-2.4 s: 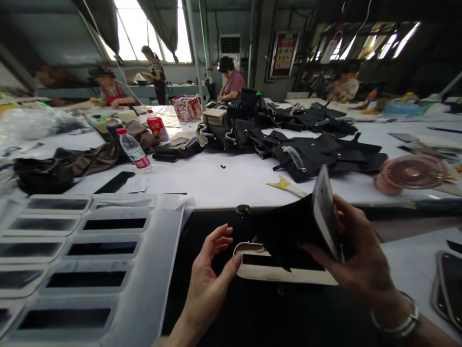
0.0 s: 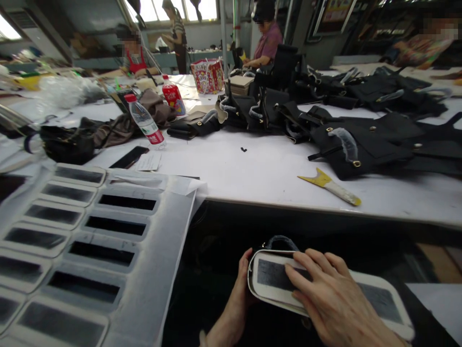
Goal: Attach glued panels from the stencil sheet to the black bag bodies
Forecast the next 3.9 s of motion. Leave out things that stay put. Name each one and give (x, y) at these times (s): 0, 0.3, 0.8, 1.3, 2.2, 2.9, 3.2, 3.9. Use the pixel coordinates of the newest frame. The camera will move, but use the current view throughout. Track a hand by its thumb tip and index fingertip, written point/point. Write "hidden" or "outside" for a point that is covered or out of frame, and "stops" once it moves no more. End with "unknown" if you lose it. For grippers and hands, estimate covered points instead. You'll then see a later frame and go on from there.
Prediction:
cream-edged grey oblong panel: (331, 292) (331, 294) (331, 294) (337, 298) (335, 295) (323, 287) (314, 279) (315, 283)
black bag body with wrapped handle: (288, 327) (279, 323) (273, 322) (273, 330) hidden (286, 256) (286, 256) (292, 260)
right hand: (301, 288)/(285, 275) (283, 287)/(265, 272) (274, 286)/(256, 275) (277, 288)/(257, 271) (288, 296)/(251, 266) (277, 284)/(254, 268) (267, 284)/(254, 271) (284, 291)/(253, 268)

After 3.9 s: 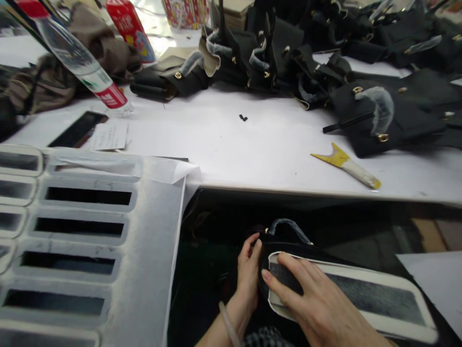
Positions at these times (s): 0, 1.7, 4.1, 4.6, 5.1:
cream-edged grey oblong panel: (348, 296) (336, 285) (345, 298) (330, 297) (339, 302)
black bag body with wrapped handle: (303, 253) (323, 260) (333, 259) (322, 259) (329, 259)
left hand: (258, 240)/(260, 235) (405, 337)/outside outside/(450, 344) outside/(445, 346) outside
right hand: (306, 299)/(267, 274) (398, 285)/(359, 278) unknown

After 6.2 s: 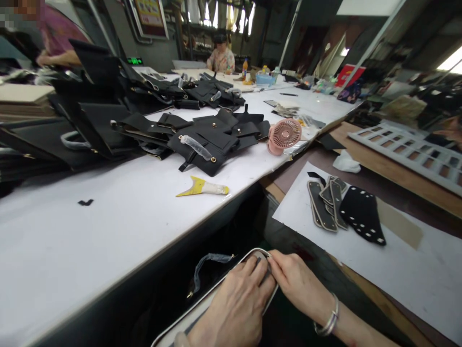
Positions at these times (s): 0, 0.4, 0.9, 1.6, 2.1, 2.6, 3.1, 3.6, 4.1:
cream-edged grey oblong panel: (215, 310) (234, 303) (238, 301) (238, 293) (239, 294) (238, 297) (238, 295) (240, 299) (230, 308)
black bag body with wrapped handle: (204, 289) (198, 293) (202, 291) (214, 291) (214, 292) (210, 293) (212, 290) (217, 291) (192, 335)
left hand: (270, 306)/(279, 279) (256, 286)/(268, 280) (264, 289)/(274, 278) (256, 253)/(266, 259) (256, 255)/(266, 263) (255, 255)/(266, 264) (255, 255)/(267, 260) (253, 255)/(265, 260) (240, 262)/(254, 249)
right hand: (267, 261)/(268, 275) (270, 262)/(268, 276) (271, 265)/(266, 270) (271, 266)/(262, 266) (273, 266)/(264, 272) (265, 259)/(259, 265) (258, 260)/(269, 277) (258, 264)/(264, 279) (260, 258)/(250, 253)

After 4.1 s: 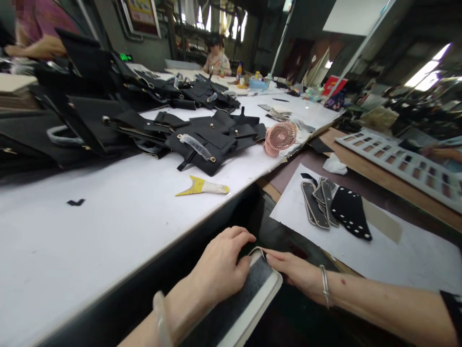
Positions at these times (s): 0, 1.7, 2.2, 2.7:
cream-edged grey oblong panel: (238, 304) hidden (238, 290) (236, 297)
black bag body with wrapped handle: (202, 333) hidden (200, 296) (200, 303)

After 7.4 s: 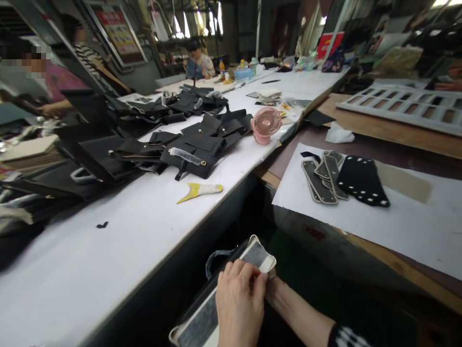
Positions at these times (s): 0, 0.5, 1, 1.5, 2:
black bag body with wrapped handle: (209, 287) (210, 281) (209, 284) outside (213, 280)
left hand: (261, 274)/(260, 283) (259, 272)/(256, 283) (254, 269)/(257, 278) (252, 277)/(257, 280) (236, 307)/(240, 315)

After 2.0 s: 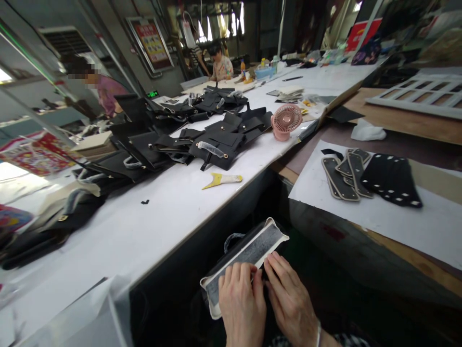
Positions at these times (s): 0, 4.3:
cream-edged grey oblong panel: (244, 262) (259, 244)
black bag body with wrapped handle: (235, 249) (244, 236)
yellow notched scraper tool: (222, 180) (305, 243)
left hand: (254, 271)/(258, 278) (276, 241)/(290, 240)
right hand: (274, 283)/(264, 262) (292, 241)/(292, 243)

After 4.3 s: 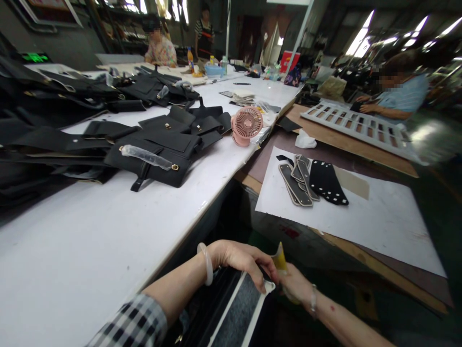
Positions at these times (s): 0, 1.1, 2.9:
cream-edged grey oblong panel: (240, 310) (247, 306) (241, 327)
black bag body with wrapped handle: (215, 304) (219, 298) (213, 334)
yellow notched scraper tool: (282, 269) (288, 306) (288, 282)
left hand: (264, 301)/(276, 285) (271, 292)/(282, 260) (250, 262)/(252, 259)
right hand: (268, 270)/(268, 271) (282, 293)/(286, 306) (282, 272)/(266, 288)

